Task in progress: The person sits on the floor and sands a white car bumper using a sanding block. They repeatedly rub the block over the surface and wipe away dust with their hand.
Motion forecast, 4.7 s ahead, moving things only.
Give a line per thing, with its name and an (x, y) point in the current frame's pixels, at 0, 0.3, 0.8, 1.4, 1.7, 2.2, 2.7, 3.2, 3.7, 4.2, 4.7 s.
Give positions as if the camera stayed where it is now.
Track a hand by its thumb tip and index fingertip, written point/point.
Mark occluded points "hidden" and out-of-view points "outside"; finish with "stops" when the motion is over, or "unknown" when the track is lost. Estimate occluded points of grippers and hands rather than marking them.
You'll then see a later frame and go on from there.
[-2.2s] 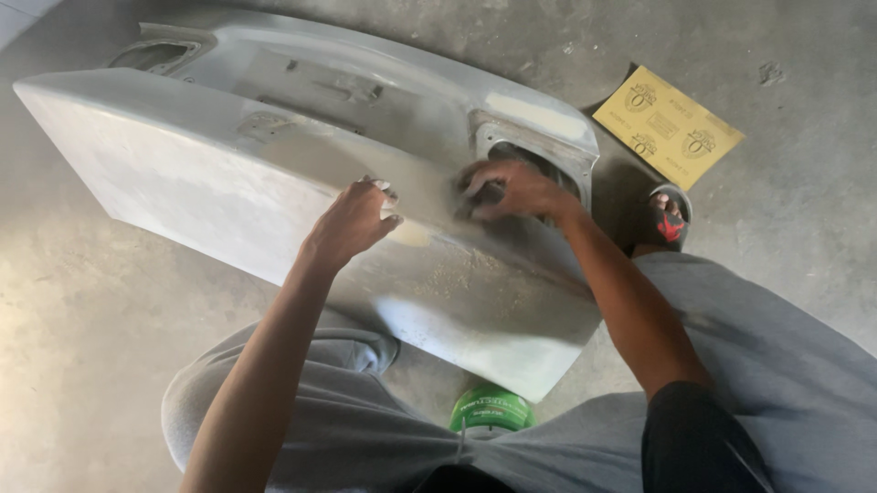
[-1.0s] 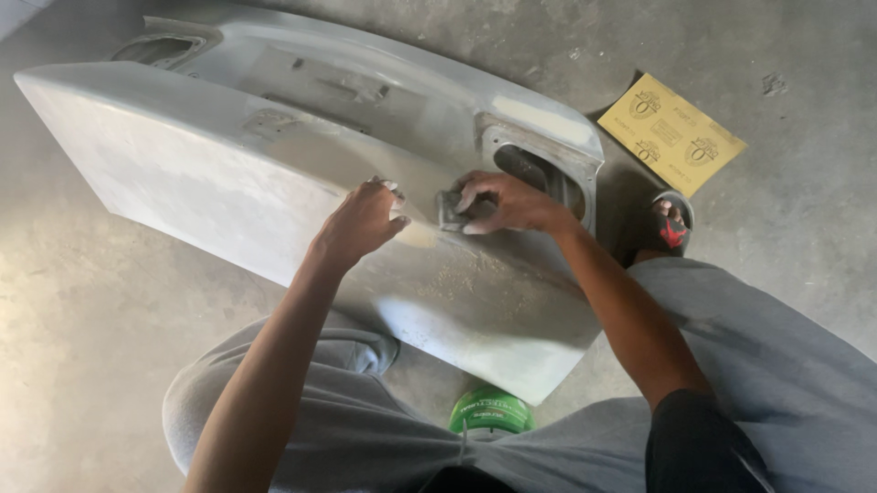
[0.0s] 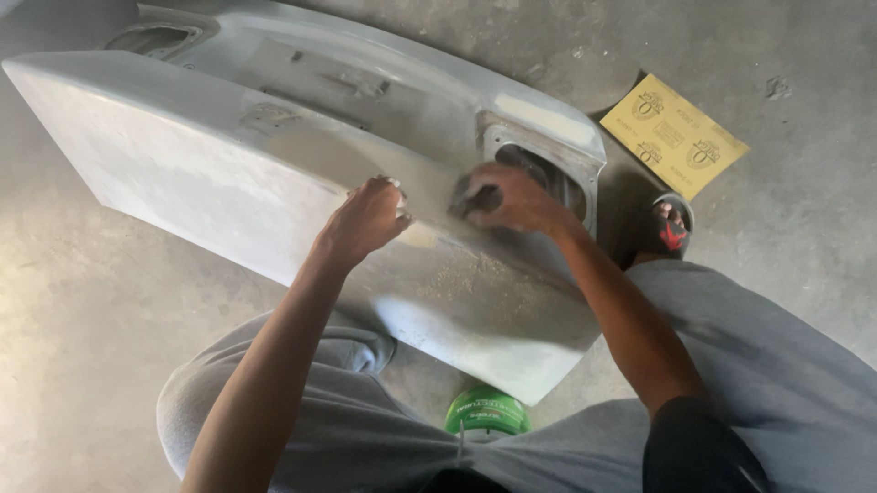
small gray sanding block: (471, 200) (457, 209) (456, 207) (478, 180) (477, 187) (467, 190) (486, 175) (490, 178) (482, 172) (476, 147) (472, 137)
left hand: (408, 216)/(399, 201) (409, 219)/(400, 205) (409, 218)/(400, 202) (408, 217)/(399, 202) (408, 219)/(399, 204) (408, 218)/(401, 202) (409, 213)/(405, 204) (417, 208)/(411, 203) (484, 179)/(484, 183) (470, 151)/(477, 132) (460, 149)/(468, 119)
right hand: (473, 221)/(472, 197) (476, 229)/(468, 201) (477, 223)/(468, 199) (490, 213)/(478, 192) (485, 220)/(463, 184) (486, 216)/(473, 190) (473, 206)/(478, 169) (484, 198)/(491, 170) (492, 188)/(490, 157) (485, 171)/(501, 139) (472, 169)/(472, 131)

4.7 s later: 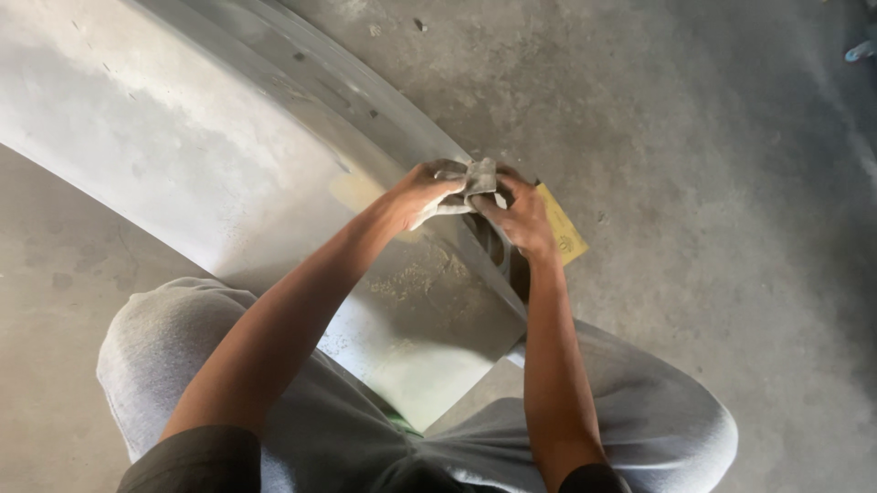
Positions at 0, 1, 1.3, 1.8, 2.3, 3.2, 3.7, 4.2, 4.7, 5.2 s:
small gray sanding block: (478, 179) (467, 173) (473, 180) (469, 185) (465, 193) (464, 187) (444, 219) (437, 223) stops
left hand: (471, 184)/(473, 168) (462, 169)/(458, 154) (472, 179)/(468, 165) (465, 189)/(467, 167) (469, 203)/(477, 161) (454, 196)/(444, 162) (406, 230)/(406, 191) (399, 237)/(398, 193) stops
right hand: (474, 201)/(478, 176) (462, 207)/(483, 165) (467, 204)/(493, 158) (460, 213)/(487, 163) (482, 206)/(482, 191) (466, 203)/(471, 191) (434, 223)/(444, 218) (431, 229)/(439, 220) stops

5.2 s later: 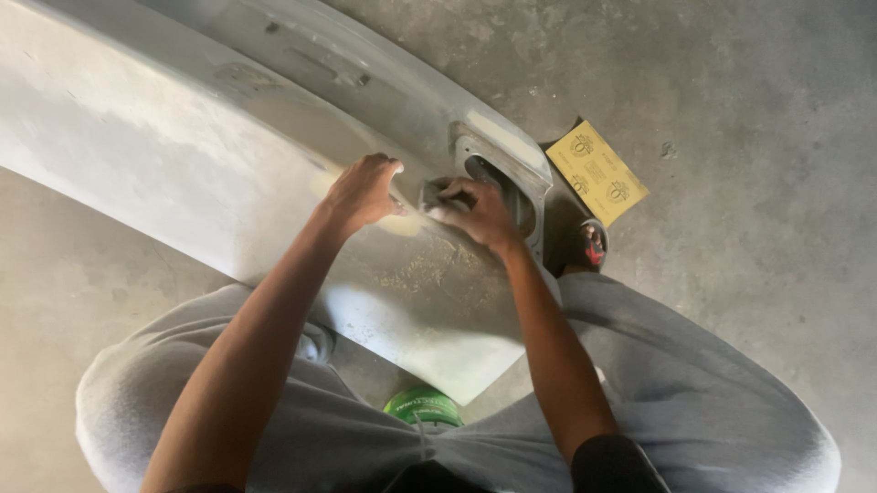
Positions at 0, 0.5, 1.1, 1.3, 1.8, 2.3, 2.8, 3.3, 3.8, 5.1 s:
small gray sanding block: (438, 196) (457, 205) (418, 180) (465, 190) (453, 184) (444, 180) (418, 164) (456, 178) (469, 190) (701, 234)
left hand: (405, 214)/(398, 168) (311, 160)/(305, 124) (291, 168)/(278, 116) (294, 174)/(278, 119) (311, 161)/(282, 114) (311, 162)/(288, 114) (307, 165)/(290, 117) (304, 169)/(285, 116) (301, 171)/(278, 123) (440, 216)/(432, 219)
right hand: (440, 206)/(445, 193) (436, 223)/(443, 205) (425, 199)/(423, 184) (442, 192)/(456, 181) (439, 194)/(463, 197) (433, 180)/(454, 178) (389, 166)/(424, 153) (432, 192)/(445, 186) (445, 202)/(462, 198) (682, 256)/(721, 230)

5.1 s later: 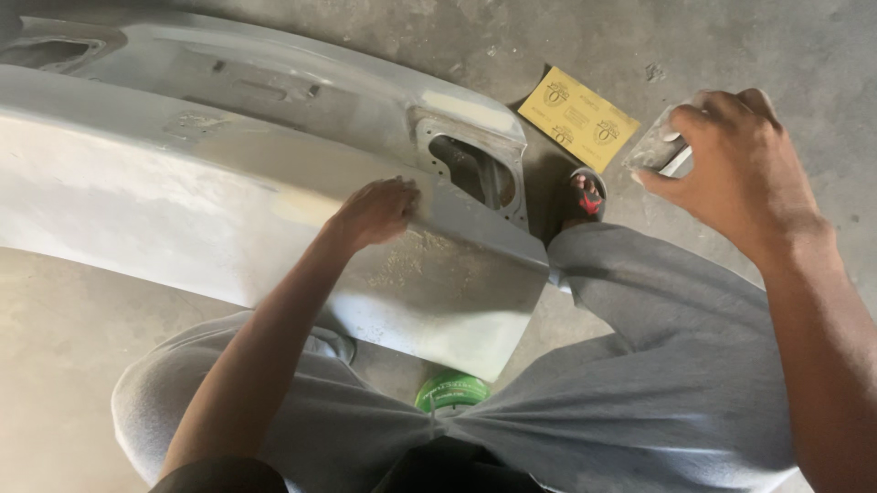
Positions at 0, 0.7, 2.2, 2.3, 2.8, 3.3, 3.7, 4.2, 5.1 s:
small gray sanding block: (663, 148) (468, 176) (391, 213) (398, 198) (403, 193) (399, 201) (398, 199) (401, 197) (398, 219)
left hand: (407, 201)/(404, 205) (386, 218)/(389, 212) (345, 187)/(337, 178) (346, 188)/(340, 180) (341, 188)/(339, 181) (340, 188)/(338, 178) (338, 193)/(338, 178) (386, 215)/(390, 195) (349, 177)/(345, 162)
right hand: (648, 178)/(684, 138) (470, 197)/(461, 165) (418, 215)/(386, 208) (415, 210)/(376, 203) (424, 211)/(392, 209) (414, 225)/(398, 204) (409, 216)/(400, 187) (409, 210)/(398, 179) (409, 223)/(407, 205)

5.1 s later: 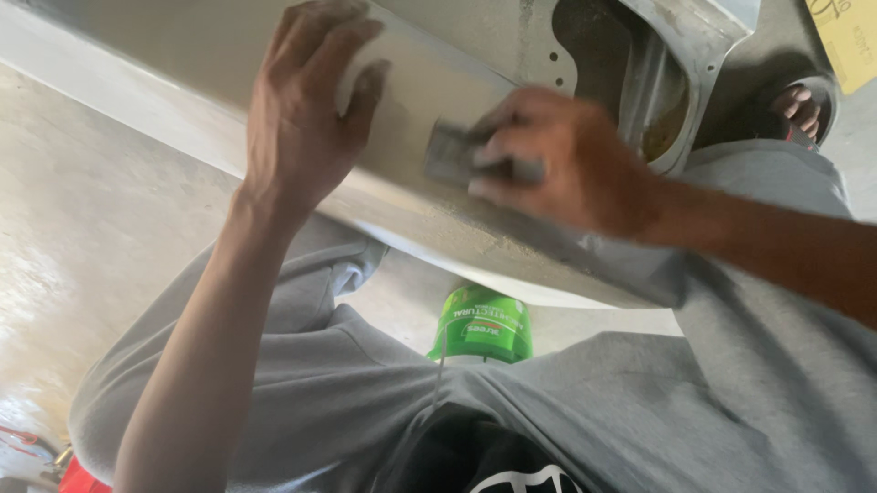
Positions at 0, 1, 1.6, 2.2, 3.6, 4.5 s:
small gray sanding block: (469, 155) (472, 136) (484, 111) (468, 161) (479, 154) (495, 121)
left hand: (387, 66)/(381, 32) (345, 55)/outside (344, 53)/outside (335, 50)/outside (334, 45)/outside (336, 47)/outside
right hand: (486, 165)/(489, 131) (480, 157)/(485, 127) (488, 153)/(492, 114) (495, 162)/(489, 128) (515, 163)/(509, 122) (513, 144)/(515, 104)

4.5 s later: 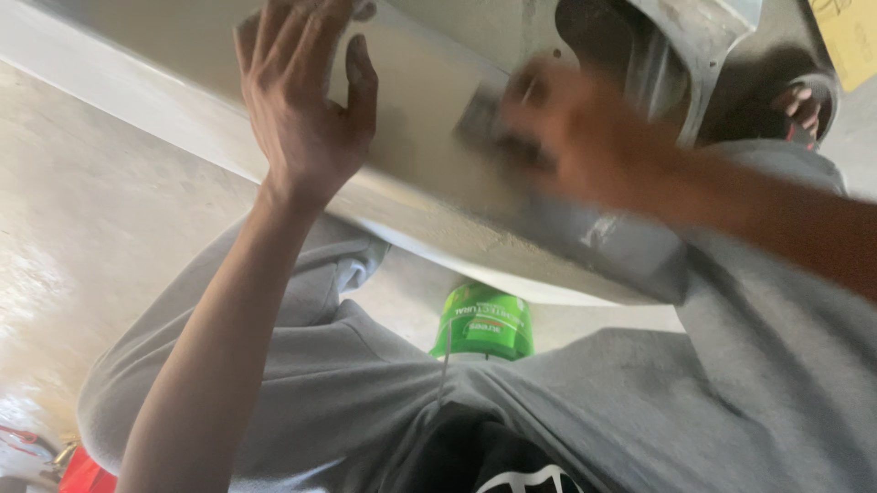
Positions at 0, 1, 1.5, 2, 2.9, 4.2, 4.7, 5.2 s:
small gray sanding block: (496, 125) (480, 158) (465, 158) (476, 161) (568, 8) (600, 12) (517, 74) (602, 7)
left hand: (344, 55)/outside (339, 48)/(354, 1) (340, 44)/outside (335, 55)/outside (334, 46)/outside (333, 48)/outside (342, 46)/outside (322, 49)/outside
right hand: (514, 147)/(515, 109) (505, 166)/(501, 131) (513, 150)/(489, 141) (498, 172)/(490, 126) (591, 62)/(601, 25) (585, 48)/(600, 32) (491, 119)/(500, 79) (572, 43)/(586, 6)

